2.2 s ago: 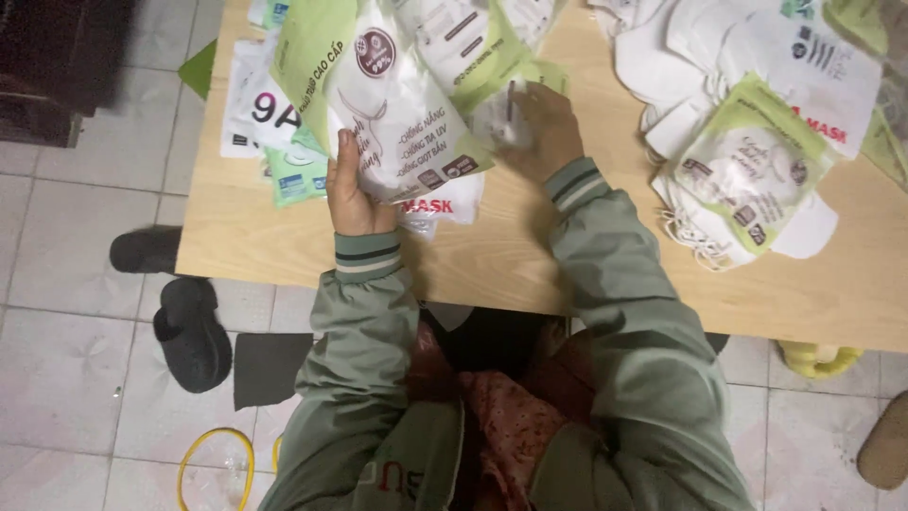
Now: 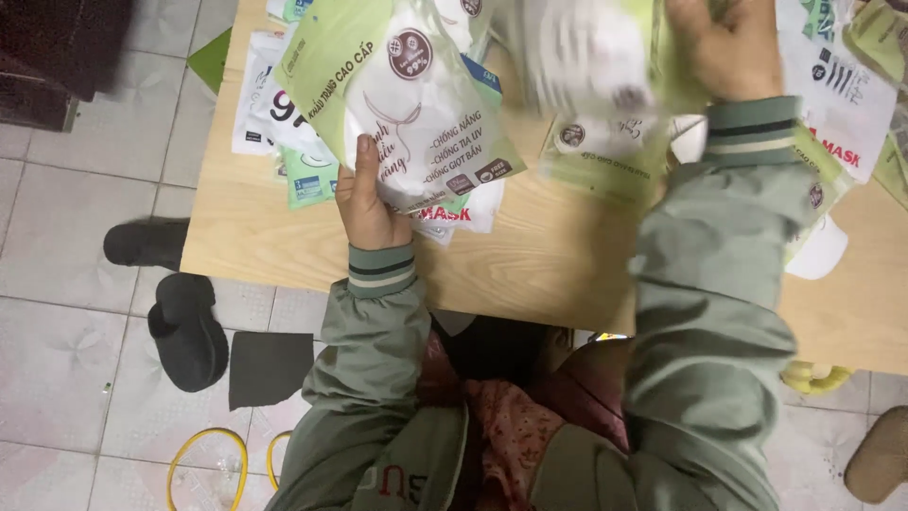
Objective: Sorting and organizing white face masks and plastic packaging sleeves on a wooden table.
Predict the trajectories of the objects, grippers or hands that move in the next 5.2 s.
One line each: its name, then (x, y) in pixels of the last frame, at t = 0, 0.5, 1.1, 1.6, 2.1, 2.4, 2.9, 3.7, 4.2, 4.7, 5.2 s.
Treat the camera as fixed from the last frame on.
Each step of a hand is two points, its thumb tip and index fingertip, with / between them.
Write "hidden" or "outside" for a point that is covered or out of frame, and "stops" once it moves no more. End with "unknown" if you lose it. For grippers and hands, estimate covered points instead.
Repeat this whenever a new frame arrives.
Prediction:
light green Cánh Diều Vàng mask pack: (397, 99) (393, 92) (434, 104) (422, 88) (407, 64) (405, 58) (420, 72) (517, 103) (499, 115) stops
light green Cánh Diều Vàng mask pack: (589, 54) (547, 134) (532, 111) (516, 100) (516, 100) (516, 100) (516, 100) hidden hidden hidden hidden
light green Cánh Diều Vàng mask pack: hidden (536, 19) (536, 19) (536, 19) outside (515, 0) outside (601, 107) (606, 107) (606, 107) hidden
mint green Bảo An 9A mask pack: (450, 128) (450, 128) (450, 128) (450, 128) (450, 128) (450, 128) (450, 128) (450, 128) (453, 116) (413, 118) (573, 120)
left hand: (363, 146)/(369, 124) (358, 148)/(363, 126) (382, 148)/(385, 133) (378, 148)/(379, 130) (375, 146)/(377, 130) (374, 145)/(375, 130) (385, 147)/(386, 132) (495, 104)/(458, 53) (418, 88)/(388, 60) (373, 86)/(349, 57) (531, 75)/(509, 51)
right hand: (667, 24)/(682, 11) (550, 92)/(551, 62) (511, 141)/(540, 103) (564, 55)/(575, 43) outside/(559, 5) outside/(573, 5) outside (630, 110)/(677, 59) (500, 139)/(525, 90) (496, 141)/(520, 93) (587, 110)/(615, 66)

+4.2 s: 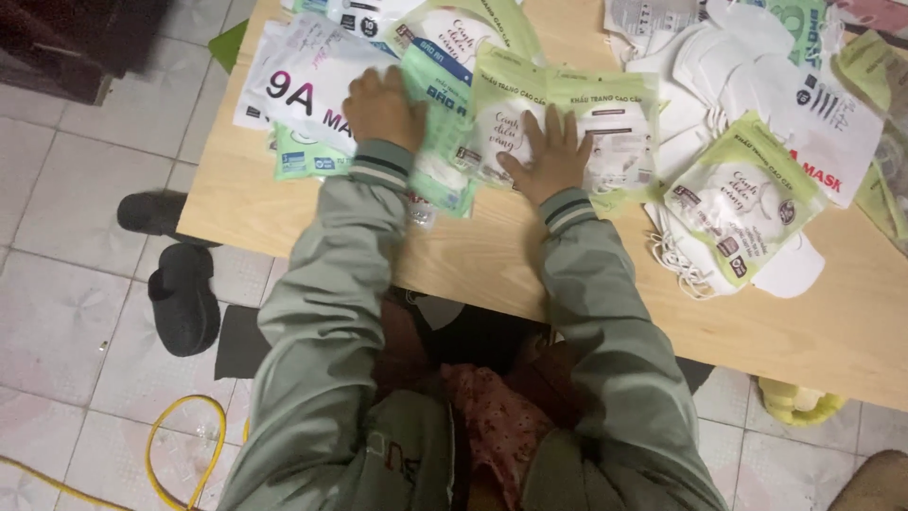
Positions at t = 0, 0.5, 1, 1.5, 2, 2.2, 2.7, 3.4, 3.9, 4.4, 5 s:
light green Cánh Diều Vàng mask pack: (465, 31) (465, 31) (465, 31) (468, 54) (447, 68) (482, 78) (586, 146) (559, 178) stops
mint green Bảo An 9A mask pack: (440, 125) (396, 117) (556, 126) (531, 139) (531, 139) (531, 139) (531, 139) (531, 139) (531, 139) (531, 139) hidden
white pack with purple 9A MASK lettering: (315, 82) (315, 82) (315, 82) (315, 82) (315, 82) (315, 82) (315, 82) (364, 112) (356, 130) (326, 125) (392, 106)
white Mai Anh pack with red 9A MASK lettering: (423, 190) (423, 190) (423, 190) (423, 190) (423, 190) (423, 190) (423, 190) (423, 190) (418, 192) (418, 239) (531, 114)
left hand: (425, 104)/(399, 75) (381, 98)/(360, 69) (532, 99)/(514, 76) (423, 28)/(384, 3) outside/(389, 6) (406, 14)/(406, 26) (560, 138)/(542, 124) (324, 79)/(266, 52) (321, 134)/(313, 126) (273, 140)/(276, 136) (339, 131)/(338, 126)
right hand: (500, 158)/(528, 114) (496, 160)/(523, 116) (583, 135)/(611, 97) (562, 150)/(594, 115) (565, 150)/(600, 121) (574, 148)/(610, 122) (607, 123)/(631, 96) (473, 227)/(462, 216) (451, 181)/(438, 185) (455, 257)/(455, 251) (548, 105)/(579, 97)

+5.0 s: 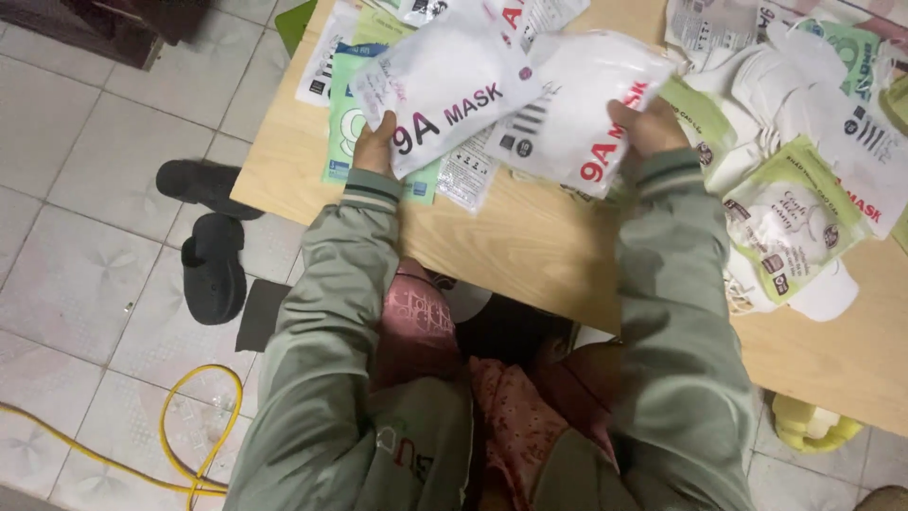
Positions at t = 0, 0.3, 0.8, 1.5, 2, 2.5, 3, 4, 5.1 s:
white pack with purple 9A MASK lettering: (447, 88) (465, 80) (655, 102) (677, 131) (684, 152) stops
white Mai Anh pack with red 9A MASK lettering: (582, 111) (565, 116) (526, 93) (579, 103) (583, 115) stops
mint green Bảo An 9A mask pack: (357, 125) (357, 125) (357, 125) (357, 125) (399, 114) (404, 130) (331, 157) (294, 166) (294, 166)
clear sleeve with red 9A MASK print: (465, 173) (465, 173) (465, 173) (465, 173) (465, 173) (484, 142) (445, 139) (490, 261) (466, 122)
light green Cánh Diều Vàng mask pack: (380, 28) (380, 28) (380, 28) (380, 28) (380, 28) (380, 28) (380, 28) (433, 97) hidden
left hand: (386, 110)/(384, 106) (405, 109)/(405, 105) (542, 144)/(534, 132) (558, 98)/(540, 59) (374, 67)/(342, 39) (357, 114)/(344, 117) (265, 147)/(270, 149) (443, 114)/(407, 75) (394, 124)/(396, 94)
right hand: (598, 104)/(628, 100) (602, 108)/(631, 78) (662, 134)/(677, 113) (638, 137)/(692, 96) (633, 144)/(674, 104) (492, 175)/(509, 175) (479, 168)/(482, 163) (540, 277)/(535, 251) (504, 147)/(517, 128)

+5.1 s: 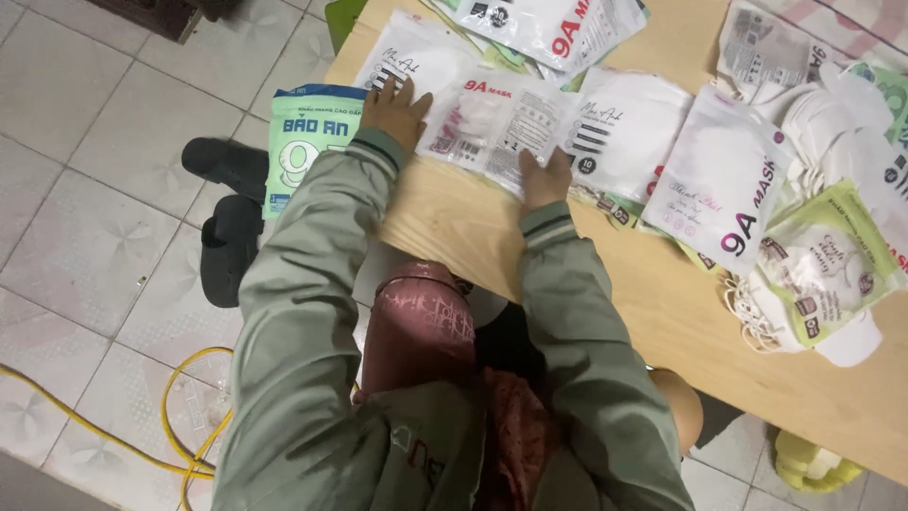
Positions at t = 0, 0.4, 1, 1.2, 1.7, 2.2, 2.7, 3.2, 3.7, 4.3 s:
mint green Bảo An 9A mask pack: (312, 149) (331, 158) (321, 158) (317, 138) (416, 87) (364, 83) stops
white Mai Anh pack with red 9A MASK lettering: (539, 26) (539, 26) (539, 26) (539, 26) (539, 26) (536, 1) outside (445, 71) (443, 66) (420, 63)
clear sleeve with red 9A MASK print: hidden hidden hidden hidden (596, 10) (596, 10) (596, 10) (596, 10) outside (552, 22)
left hand: (421, 122)/(426, 92) (362, 159)/(312, 115) (359, 225)/(349, 166) (333, 176)/(331, 137) (430, 137)/(444, 111) (422, 147)/(447, 118) (424, 151)/(446, 122) (385, 84)/(383, 77) (467, 115)/(454, 65) (468, 118)/(456, 70)
right hand: (528, 158)/(542, 141) (480, 200)/(487, 164) (460, 200)/(465, 167) (471, 200)/(477, 172) (556, 87)/(552, 50) (548, 66)/(549, 41) (530, 47)/(525, 2) (444, 139)/(434, 107) (547, 72)/outside (575, 73)/(578, 19)

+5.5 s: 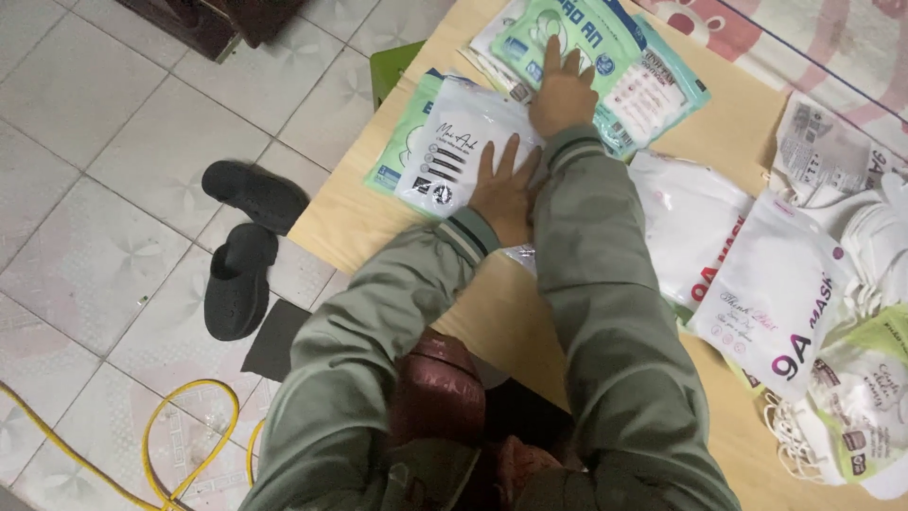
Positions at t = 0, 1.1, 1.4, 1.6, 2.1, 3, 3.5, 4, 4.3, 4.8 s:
mint green Bảo An 9A mask pack: (567, 43) (702, 147) (693, 178) (658, 195) (594, 199) (564, 246) stops
white pack with purple 9A MASK lettering: hidden (565, 50) (544, 104) (525, 157) (499, 154) (512, 162) stops
teal-bordered mask pack: (650, 97) (650, 97) (650, 97) (650, 97) (650, 97) (638, 88) (658, 76) (783, 155) (746, 227) (719, 244)
light green Cánh Diều Vàng mask pack: hidden hidden (544, 69) (544, 69) (536, 58) (527, 47) (528, 45) (575, 65) (609, 180) (605, 199)
left hand: (540, 211)/(549, 167) (507, 53)/(518, 31) (466, 49)/(480, 21) (470, 136)/(492, 113) (473, 199)/(496, 176) (483, 44)/(464, 37) (480, 37)/(470, 27) (457, 72)/(477, 51) (557, 177)/(557, 171) (554, 138)/(522, 95)
right hand: (545, 94)/(555, 33) (714, 247)/(727, 179) (687, 258)/(699, 193) (635, 248)/(646, 201) (573, 245)/(570, 206) (595, 142)/(611, 76) (658, 107)/(655, 52) (798, 235)/(809, 155) (719, 278)/(712, 222) (673, 279)/(692, 230)

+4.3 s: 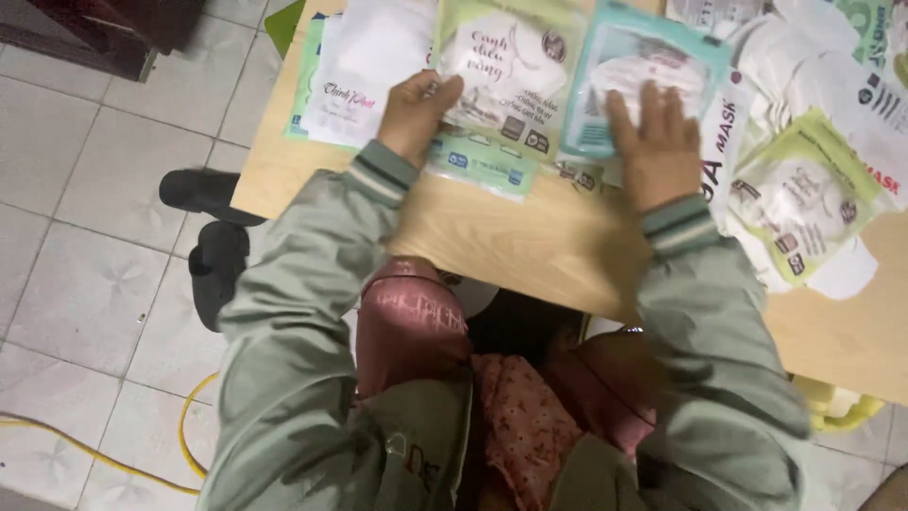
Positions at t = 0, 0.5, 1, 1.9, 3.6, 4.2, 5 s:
light green Cánh Diều Vàng mask pack: (803, 196) (803, 196) (803, 196) (803, 196) (802, 131) (587, 108) (587, 91)
teal-bordered mask pack: (641, 82) (623, 109) (642, 103) stops
light green Cánh Diều Vàng mask pack: (504, 74) (510, 97) (510, 97) (510, 97) (510, 97) hidden hidden
clear sleeve with red 9A MASK print: outside outside (520, 9) (519, 19) (435, 106) (449, 92) (451, 77)
left hand: (456, 86)/(457, 81) (449, 51)/(408, 16) (479, 5)/outside (471, 1)/outside (396, 112)/(386, 96) (415, 117)/(365, 49) (393, 154)/(406, 108)
right hand: (637, 146)/(615, 91) (593, 158)/(599, 104) (708, 183)/(727, 143) (782, 196)/(803, 178) (874, 175)/(842, 167) (634, 141)/(680, 114) (590, 185)/(587, 158)

